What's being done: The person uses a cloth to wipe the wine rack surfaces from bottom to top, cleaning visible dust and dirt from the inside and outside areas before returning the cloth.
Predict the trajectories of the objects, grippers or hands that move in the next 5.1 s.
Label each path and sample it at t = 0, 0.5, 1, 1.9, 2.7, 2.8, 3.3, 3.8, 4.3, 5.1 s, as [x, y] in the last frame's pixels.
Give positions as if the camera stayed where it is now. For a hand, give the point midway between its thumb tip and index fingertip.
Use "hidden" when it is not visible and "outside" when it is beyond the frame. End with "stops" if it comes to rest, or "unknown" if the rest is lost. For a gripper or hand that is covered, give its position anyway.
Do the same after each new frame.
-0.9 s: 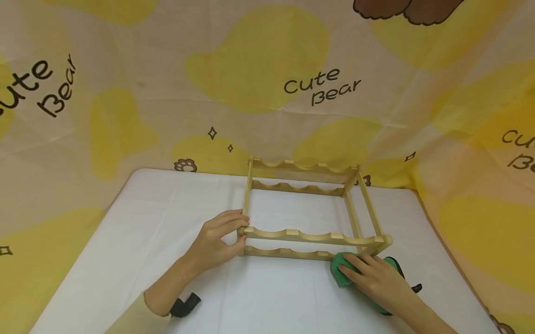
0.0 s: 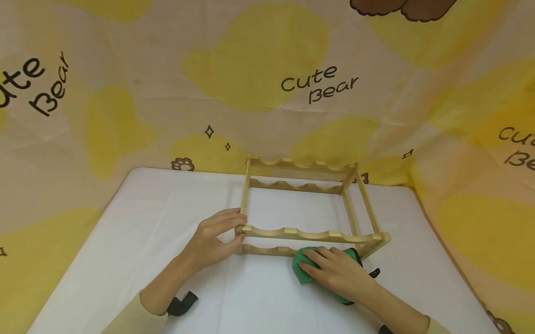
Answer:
green cloth with black trim: [324, 270] [301, 266] [277, 264] [273, 263] [279, 265] [283, 265] [313, 270] [345, 275] [375, 280] [397, 278]
right hand: [304, 271] [277, 268] [254, 264] [250, 261] [255, 262] [260, 262] [291, 266] [323, 270] [350, 273] [375, 273]

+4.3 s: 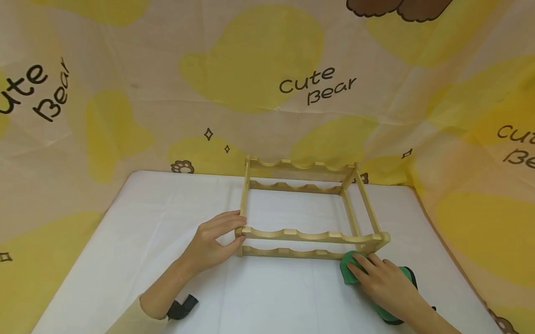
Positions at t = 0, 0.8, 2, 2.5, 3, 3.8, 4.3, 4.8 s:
green cloth with black trim: [375, 280] [397, 278] [370, 260] [341, 255] [307, 252] [291, 251] [309, 254] [335, 258]
right hand: [350, 273] [376, 273] [350, 259] [320, 256] [281, 254] [262, 250] [281, 252] [310, 255]

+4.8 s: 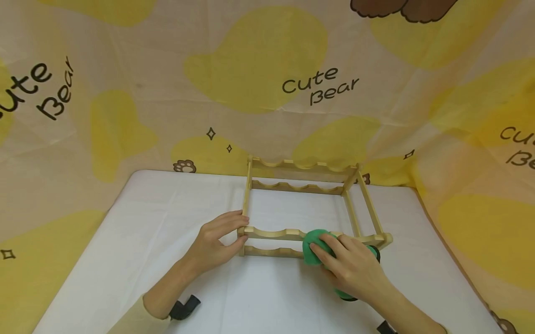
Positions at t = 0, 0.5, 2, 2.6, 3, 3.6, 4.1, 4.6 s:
wooden wine rack: [307, 209] [307, 208] [306, 208] [308, 211] [313, 221] [314, 230] [311, 227] [312, 224]
green cloth with black trim: [338, 258] [367, 261] [417, 264] [428, 259] [433, 260] [440, 262] stops
left hand: [244, 234] [244, 234] [245, 233] [244, 234] [244, 239] [238, 227] [236, 215] [237, 206]
right hand: [313, 255] [344, 257] [405, 254] [418, 244] [424, 244] [433, 244] stops

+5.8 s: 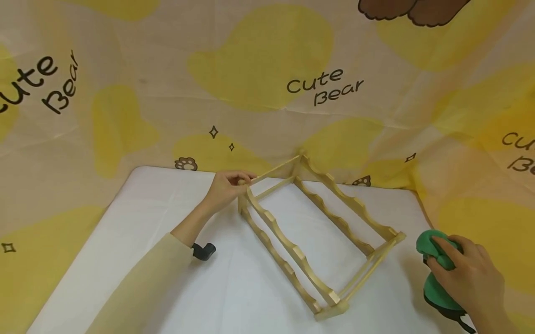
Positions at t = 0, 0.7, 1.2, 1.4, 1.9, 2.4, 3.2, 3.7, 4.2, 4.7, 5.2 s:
wooden wine rack: [313, 228] [312, 228] [313, 229] [313, 229] [313, 229] [313, 229] [307, 222] [308, 216] stops
green cloth with black trim: [441, 269] [441, 268] [438, 269] [439, 270] [438, 271] [437, 272] [433, 272] [424, 271] [416, 275] [392, 290] [369, 300]
left hand: [248, 186] [249, 173] [269, 215] [279, 231] [308, 285] [308, 301] [273, 280] [263, 265] [262, 261] stops
right hand: [434, 247] [431, 245] [431, 248] [431, 247] [429, 250] [428, 249] [424, 253] [415, 253] [406, 263] [383, 286] [357, 303]

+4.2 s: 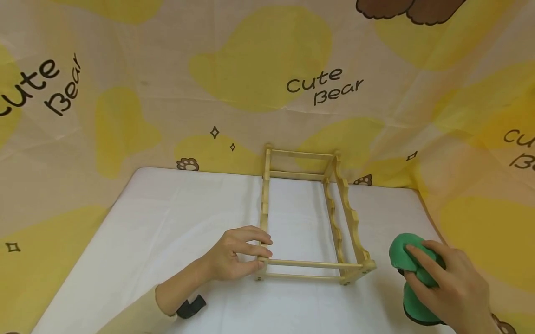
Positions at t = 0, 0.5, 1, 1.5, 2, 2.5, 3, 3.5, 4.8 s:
green cloth with black trim: [417, 274] [393, 289] [370, 299] [355, 301] [349, 299] [324, 297] [302, 296] [295, 295] [352, 299]
right hand: [407, 261] [384, 284] [358, 302] [340, 303] [328, 298] [301, 294] [277, 290] [270, 289] [326, 298]

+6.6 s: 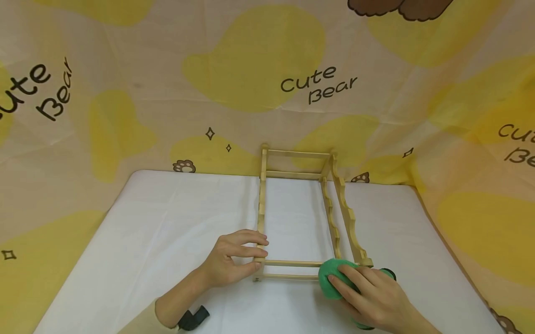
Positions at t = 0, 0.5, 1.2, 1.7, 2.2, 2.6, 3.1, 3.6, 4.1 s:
green cloth with black trim: [352, 288] [319, 285] [297, 283] [320, 285] [344, 288] [367, 289] [382, 289] [401, 280] [409, 270]
right hand: [332, 289] [296, 285] [272, 282] [296, 282] [319, 284] [344, 284] [364, 283] [386, 269] [397, 252]

